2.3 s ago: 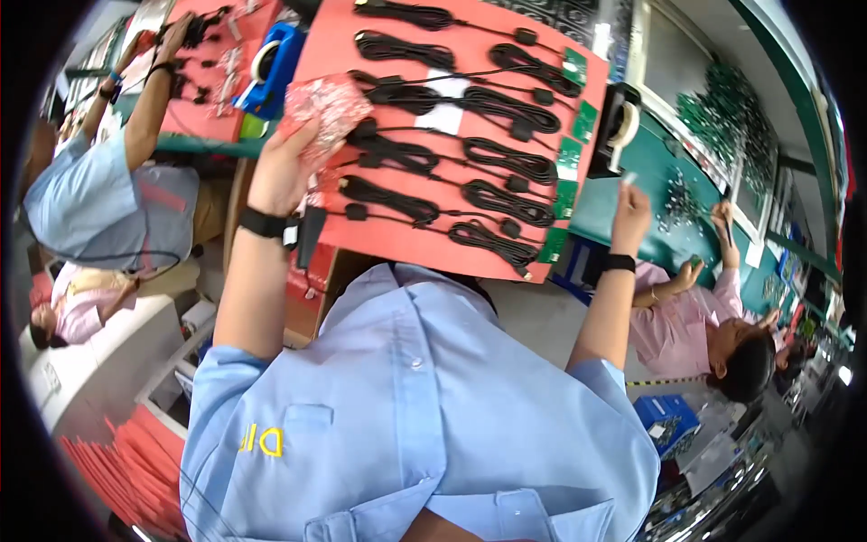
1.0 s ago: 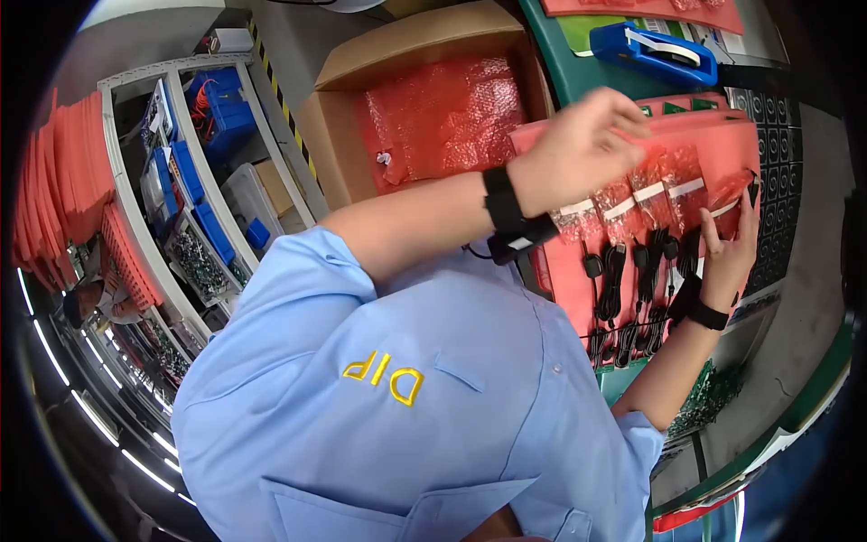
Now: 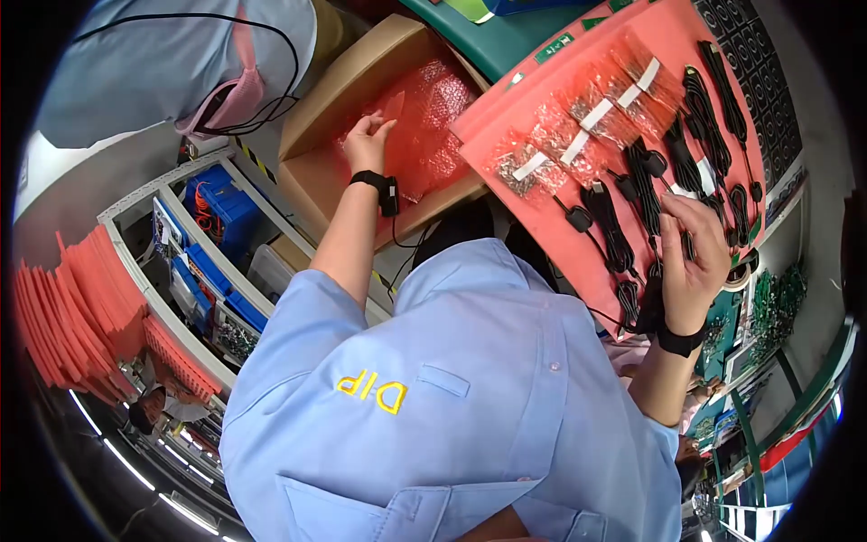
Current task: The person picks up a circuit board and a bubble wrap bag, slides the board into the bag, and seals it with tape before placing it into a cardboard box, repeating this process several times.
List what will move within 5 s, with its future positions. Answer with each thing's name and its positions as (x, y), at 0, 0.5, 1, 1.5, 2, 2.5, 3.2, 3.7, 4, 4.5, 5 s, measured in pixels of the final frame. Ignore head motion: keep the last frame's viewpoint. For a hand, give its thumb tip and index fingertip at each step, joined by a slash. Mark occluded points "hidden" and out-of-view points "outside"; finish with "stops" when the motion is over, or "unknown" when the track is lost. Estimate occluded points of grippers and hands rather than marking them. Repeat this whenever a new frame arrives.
red bubble wrap bag: (396, 115) (666, 320) (726, 296) (715, 257) (715, 262) (724, 267) (722, 257) (724, 258) (726, 253) (727, 242) (727, 240)
green circuit board with black cable: (749, 226) (749, 226) (749, 226) (742, 221) (742, 265) (735, 252) (725, 266) (729, 268) (733, 263) (735, 255) (735, 253)
white tape strip: hidden hidden hidden hidden hidden hidden hidden hidden hidden (704, 290) (721, 307)
left hand: (385, 119)/(380, 119) (671, 287)/(668, 284) (735, 290)/(741, 272) (724, 253)/(732, 243) (739, 238)/(740, 241) (732, 240)/(732, 246) (729, 243)/(730, 245) (742, 237)/(736, 251) (737, 242)/(730, 246) (735, 231)/(732, 236) (731, 235)/(729, 233)
right hand: (669, 218)/(672, 200) (689, 326)/(705, 261) (735, 300)/(744, 270) (730, 226)/(750, 209) (724, 274)/(752, 242) (723, 288)/(740, 281) (731, 253)/(735, 248) (735, 268)/(733, 263) (741, 297)/(742, 292) (697, 294)/(691, 289) (712, 307)/(712, 301)

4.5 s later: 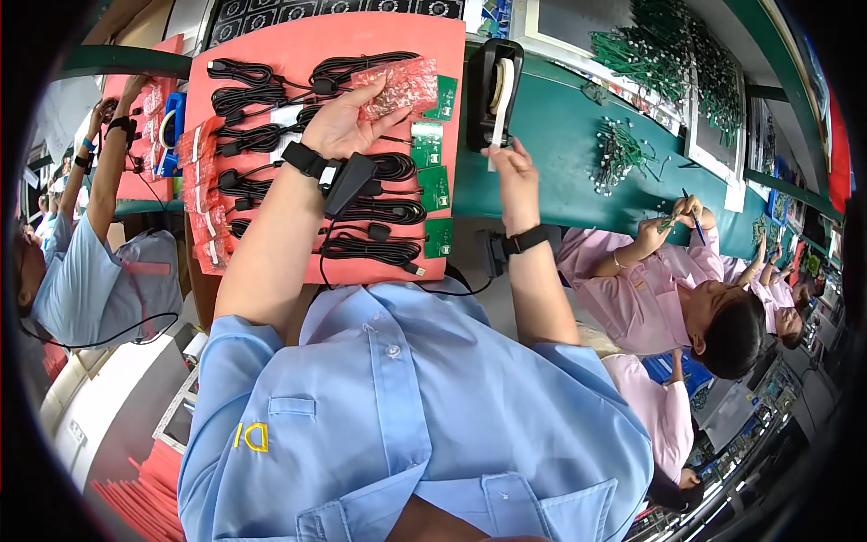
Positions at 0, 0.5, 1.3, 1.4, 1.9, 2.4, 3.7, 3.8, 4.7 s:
red bubble wrap bag: (398, 89) (392, 90) (388, 94) (386, 90) (453, 36) hidden (415, 47) stops
green circuit board with black cable: (398, 89) (392, 90) (389, 97) (388, 91) hidden hidden (415, 47) stops
white tape strip: (497, 133) (491, 130) (386, 91) (386, 88) hidden hidden (417, 45) stops
red bubble wrap bag: hidden hidden hidden hidden hidden hidden (414, 182) (413, 163) (418, 134)
green circuit board with black cable: (442, 98) (442, 98) hidden hidden hidden hidden (427, 84) (409, 111) (423, 129)
left hand: (376, 79)/(395, 80) (375, 88)/(388, 83) (376, 90)/(391, 89) (379, 90)/(393, 86) (166, 257)/(151, 255) (251, 273)/(246, 277) (403, 186)/(424, 162) (403, 165)/(427, 147) (409, 128)/(434, 128)
right hand: (499, 145)/(492, 148) (488, 142)/(487, 137) (396, 104)/(385, 65) (397, 103)/(393, 69) (456, 46)/(472, 23) (426, 119)/(433, 86) (427, 72)/(436, 59) (416, 79)/(420, 73) (439, 149)/(439, 130)

